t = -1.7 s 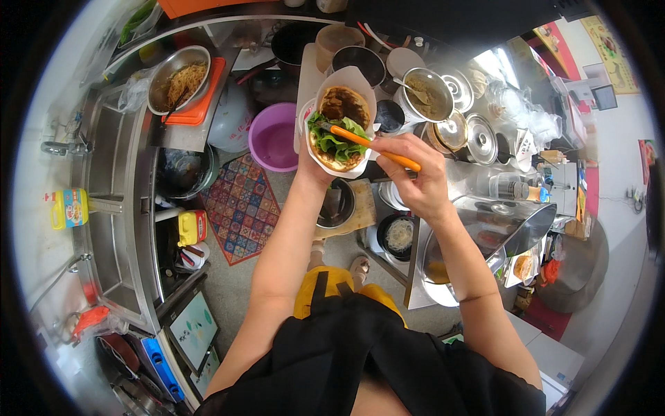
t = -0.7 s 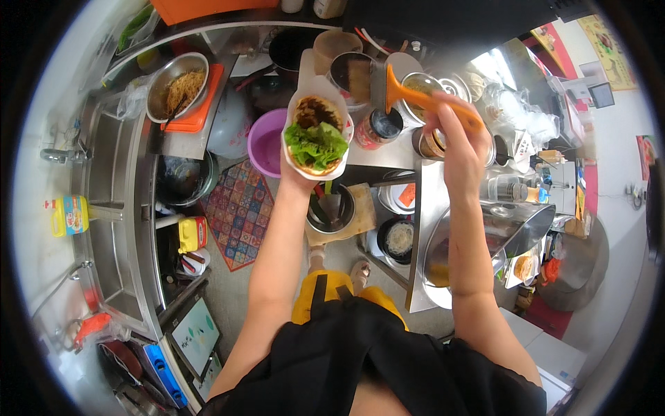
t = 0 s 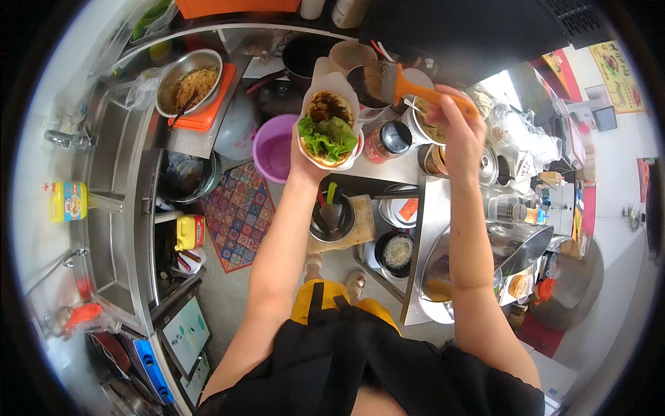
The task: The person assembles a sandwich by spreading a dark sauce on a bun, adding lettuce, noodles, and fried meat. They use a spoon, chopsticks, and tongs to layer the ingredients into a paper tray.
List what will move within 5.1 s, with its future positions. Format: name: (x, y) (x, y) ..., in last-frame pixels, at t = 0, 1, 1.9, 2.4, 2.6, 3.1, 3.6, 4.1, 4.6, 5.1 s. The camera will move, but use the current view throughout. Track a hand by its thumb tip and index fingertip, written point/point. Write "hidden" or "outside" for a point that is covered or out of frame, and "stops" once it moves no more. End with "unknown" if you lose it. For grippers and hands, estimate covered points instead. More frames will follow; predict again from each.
lettuce bun sandwich in white paper wrapper: (328, 125) (341, 127) (240, 224) (135, 188) (120, 174) (129, 157) (127, 152) (133, 160) stops
orange-handled sauce brush: (418, 90) (376, 159) (362, 101) stops
pair of black chopsticks: (181, 111) (181, 111) (181, 111) (191, 115) (195, 108) (230, 76) (239, 72) (225, 77) (222, 75) (207, 72)
left hand: (309, 114)/(331, 102) (321, 114)/(343, 104) (213, 218)/(233, 196) (119, 183)/(134, 164) (108, 167)/(126, 151) (115, 152)/(135, 140) (115, 145)/(136, 133) (117, 154)/(137, 144) stops
right hand: (441, 99)/(434, 89) (399, 181)/(394, 165) (410, 103)/(402, 77) (191, 120)/(180, 113) (191, 111)/(186, 107) (224, 64)/(224, 69) (238, 61)/(236, 66) (217, 66)/(217, 71) (215, 62)/(216, 68) (196, 63)/(199, 69)

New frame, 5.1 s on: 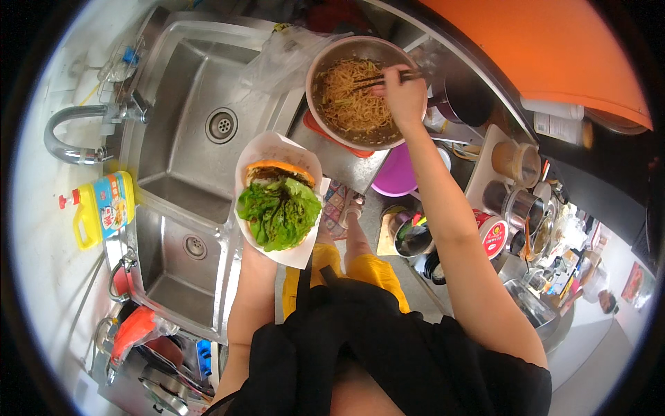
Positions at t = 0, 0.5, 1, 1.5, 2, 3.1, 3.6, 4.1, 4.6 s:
lettuce bun sandwich in white paper wrapper: (279, 202) (291, 195) (290, 195) (290, 190) (287, 193) (297, 186) (327, 132) (360, 120) (364, 146)
pair of black chopsticks: (387, 78) (446, 105) (499, 96) (443, 107) (412, 81) (442, 76) (507, 90) (587, 163) outside
portion of noodles: hidden hidden hidden hidden (364, 90) (375, 57) (414, 51) (448, 83) (371, 144)
left hand: (243, 183)/(273, 163) (257, 174)/(286, 160) (254, 176)/(285, 160) (256, 173)/(285, 156) (254, 179)/(283, 159) (261, 172)/(289, 157) (295, 120)/(324, 105) (333, 100)/(365, 85) (327, 120)/(366, 105)
right hand: (391, 69)/(386, 75) (468, 104)/(455, 102) (525, 114)/(510, 103) (464, 100)/(450, 99) (407, 74)/(405, 75) (463, 78)/(453, 77) (518, 82)/(507, 77) (582, 127)/(565, 116) (540, 164)/(517, 157)

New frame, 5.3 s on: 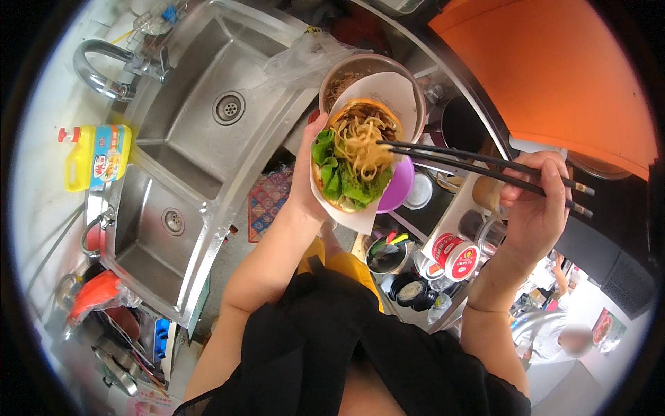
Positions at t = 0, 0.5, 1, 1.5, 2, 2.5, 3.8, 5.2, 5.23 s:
lettuce bun sandwich in white paper wrapper: (356, 152) (361, 181) (348, 175) (350, 186) (350, 188) (318, 182) (304, 161) (304, 145) (304, 146)
pair of black chopsticks: (486, 168) (483, 191) (481, 205) (508, 260) (578, 319) hidden (466, 98) (411, 101) (407, 101)
portion of noodles: (364, 142) (364, 170) (347, 165) (357, 177) (355, 180) (323, 173) (308, 155) (307, 139) (306, 140)
left hand: (318, 117)/(365, 112) (317, 133)/(370, 130) (300, 131)/(356, 123) (302, 138)/(365, 137) (299, 143)/(359, 138) (279, 145)/(316, 134) (276, 139)/(306, 131) (275, 132)/(302, 123) (274, 133)/(302, 124)
right hand: (552, 163)/(532, 159) (565, 184)/(546, 184) (558, 201)/(533, 197) (588, 207)/(573, 210) (603, 240)/(595, 250) (559, 159)/(549, 153) (493, 118)/(485, 113) (412, 94)/(410, 94) (406, 94)/(405, 94)

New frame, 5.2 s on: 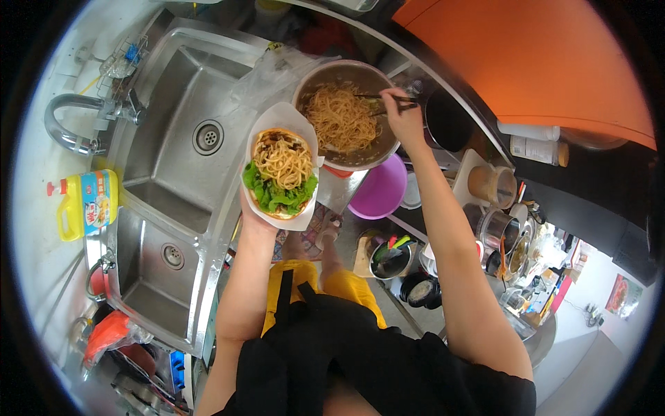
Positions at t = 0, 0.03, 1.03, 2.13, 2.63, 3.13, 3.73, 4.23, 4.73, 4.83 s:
lettuce bun sandwich in white paper wrapper: (282, 168) (281, 169) (309, 153) (334, 150) (331, 154) (322, 149) (289, 157) (285, 165) (292, 138) (308, 143)
pair of black chopsticks: (388, 103) (384, 103) (470, 98) (430, 174) (431, 160) (432, 152) (427, 133) (369, 151) (324, 167) (335, 174)
portion of noodles: (284, 161) (283, 162) (313, 144) (337, 144) (336, 148) (325, 137) (292, 149) (290, 155) (302, 130) (318, 138)
left hand: (250, 160)/(276, 146) (250, 161)/(276, 147) (285, 138)/(317, 123) (303, 127)/(337, 116) (295, 128)/(334, 114) (288, 131)/(324, 114) (265, 144)/(292, 129) (262, 151)/(307, 141) (298, 133)/(326, 128) (318, 134)/(347, 135)
right hand: (388, 95)/(386, 95) (382, 96)/(380, 96) (500, 114)/(490, 108) (434, 167)/(427, 161) (431, 151)/(422, 143) (466, 127)/(444, 130) (427, 121)/(414, 124) (346, 150)/(344, 138) (331, 153)/(342, 134) (349, 174)/(366, 153)

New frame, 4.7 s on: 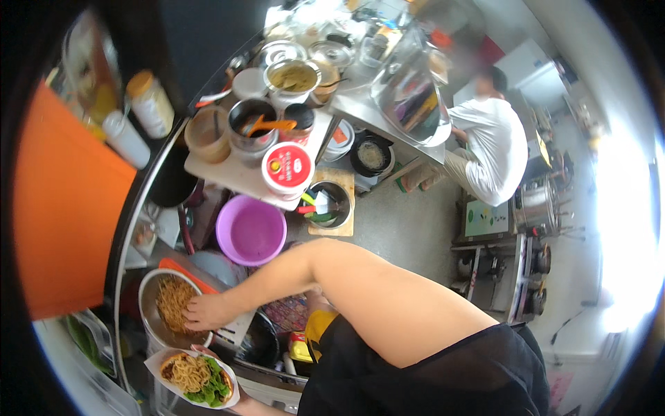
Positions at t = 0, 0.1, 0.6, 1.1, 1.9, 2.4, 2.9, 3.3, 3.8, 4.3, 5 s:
lettuce bun sandwich in white paper wrapper: (194, 378) (192, 375) (285, 295) (456, 203) (463, 120) (461, 107) (472, 131) (466, 133) (456, 147) (408, 176) (379, 191)
pair of black chopsticks: (216, 332) (223, 339) hidden hidden hidden hidden hidden hidden hidden hidden (271, 226)
metal spoon: hidden hidden hidden hidden hidden hidden hidden hidden (292, 80) (292, 80) (297, 61)
portion of noodles: (188, 372) (188, 370) (282, 285) (456, 197) (463, 116) (458, 103) (469, 127) (462, 129) (451, 142) (401, 172) (371, 187)
left hand: (190, 377)/(184, 352) (185, 372)/(182, 346) (260, 298)/(270, 258) (447, 195)/(456, 183) (455, 106)/(460, 106) (455, 93)/(453, 94) (471, 125)/(458, 116) (463, 131)/(455, 118) (453, 150)/(441, 134) (398, 187)/(384, 163) (365, 202)/(354, 177)
right hand: (206, 328)/(190, 323) (213, 322)/(194, 313) (367, 274)/(362, 265) (459, 259)/(459, 254) (475, 194)/(475, 191) (466, 164)/(464, 160) (462, 140)/(459, 136) (452, 131)/(449, 129) (447, 97)/(444, 96) (341, 73)/(336, 76) (297, 46)/(296, 47)

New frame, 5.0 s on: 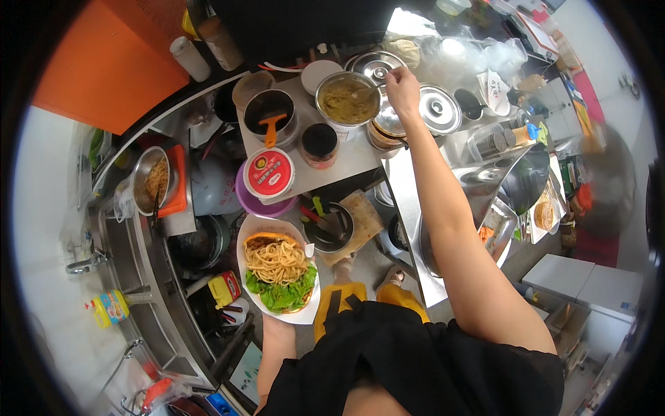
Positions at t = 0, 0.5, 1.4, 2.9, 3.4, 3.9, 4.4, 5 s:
lettuce bun sandwich in white paper wrapper: (279, 270) (282, 266) (278, 246) (320, 252) (322, 252) (323, 262) (264, 271) (341, 260)
metal spoon: (373, 88) (361, 111) (545, 184) (514, 275) (518, 275) (547, 221) (361, 104) hidden
portion of noodles: (276, 261) (280, 256) (283, 236) (326, 244) (327, 243) (325, 253) (267, 262) (347, 253)
left hand: (248, 264)/(279, 239) (253, 257)/(288, 235) (255, 224)/(299, 207) (295, 233)/(341, 221) (299, 232)/(341, 218) (287, 252)/(328, 228) (256, 245)/(294, 228) (329, 242)/(359, 226)
right hand: (386, 73)/(389, 74) (384, 104)/(379, 106) (572, 225)/(564, 215) (537, 299)/(530, 294) (538, 300)/(532, 295) (572, 262)/(565, 249) (359, 102)/(369, 105) (525, 240)/(522, 237)

